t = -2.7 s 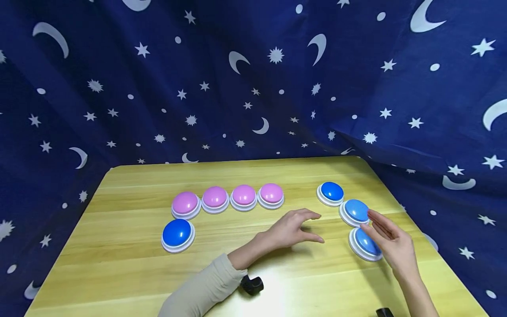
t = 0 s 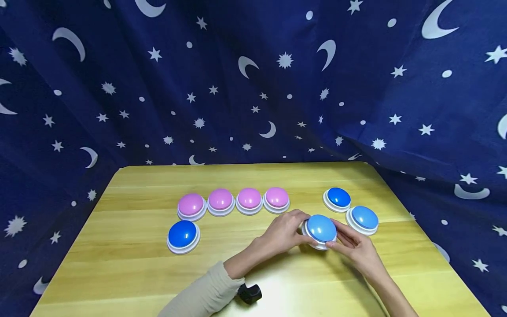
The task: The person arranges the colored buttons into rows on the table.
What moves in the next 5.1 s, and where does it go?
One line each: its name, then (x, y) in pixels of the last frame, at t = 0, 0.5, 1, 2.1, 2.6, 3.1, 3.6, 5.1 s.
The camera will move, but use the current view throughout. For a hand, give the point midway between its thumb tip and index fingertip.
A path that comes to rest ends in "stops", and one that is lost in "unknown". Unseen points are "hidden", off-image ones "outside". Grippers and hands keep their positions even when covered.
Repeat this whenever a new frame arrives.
light blue button with white base: (320, 230) (276, 226) (236, 225) (215, 226) stops
left hand: (321, 234) (276, 232) (236, 229) (215, 231) (213, 235) (212, 229) (266, 212) (365, 221)
right hand: (337, 234) (289, 228) (248, 225) (226, 226) (224, 229) (233, 225) (304, 206) (382, 221)

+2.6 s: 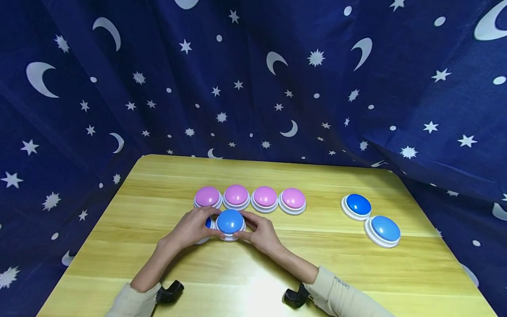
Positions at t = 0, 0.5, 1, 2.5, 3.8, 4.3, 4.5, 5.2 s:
light blue button with white base: (383, 230) (383, 230) (383, 230) (384, 229) (385, 230) (386, 229) (387, 228) (338, 207)
left hand: (229, 230) (228, 224) (284, 213) (387, 231) (392, 230) (393, 229) (394, 227) (343, 207)
right hand: (240, 225) (250, 222) (324, 209) (406, 233) (405, 231) (405, 232) (406, 229) (354, 208)

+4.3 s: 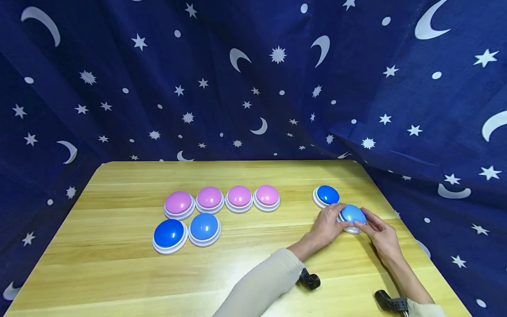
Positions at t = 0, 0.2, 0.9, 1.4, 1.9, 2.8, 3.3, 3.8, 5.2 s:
light blue button with white base: (353, 217) (353, 216) (308, 200) (262, 206) (243, 215) (239, 227) stops
left hand: (358, 216) (359, 214) (313, 200) (265, 207) (244, 217) (242, 228) (241, 227) (256, 217) (332, 196)
right hand: (369, 217) (369, 215) (324, 200) (275, 205) (254, 214) (249, 226) (250, 225) (272, 215) (345, 196)

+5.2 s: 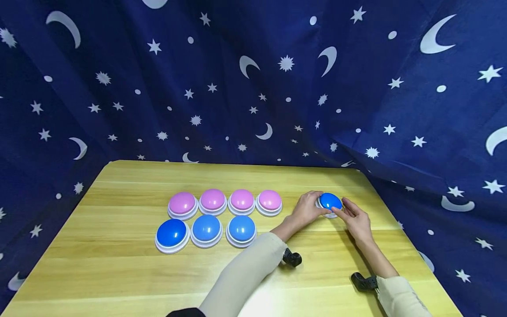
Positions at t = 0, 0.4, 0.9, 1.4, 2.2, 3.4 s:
dark blue button with white base: (330, 203) (329, 204) (329, 203) (318, 201) (284, 216) (272, 227)
left hand: (335, 203) (334, 203) (334, 202) (325, 201) (289, 216) (276, 232)
right hand: (348, 203) (345, 204) (344, 203) (334, 203) (297, 216) (284, 228)

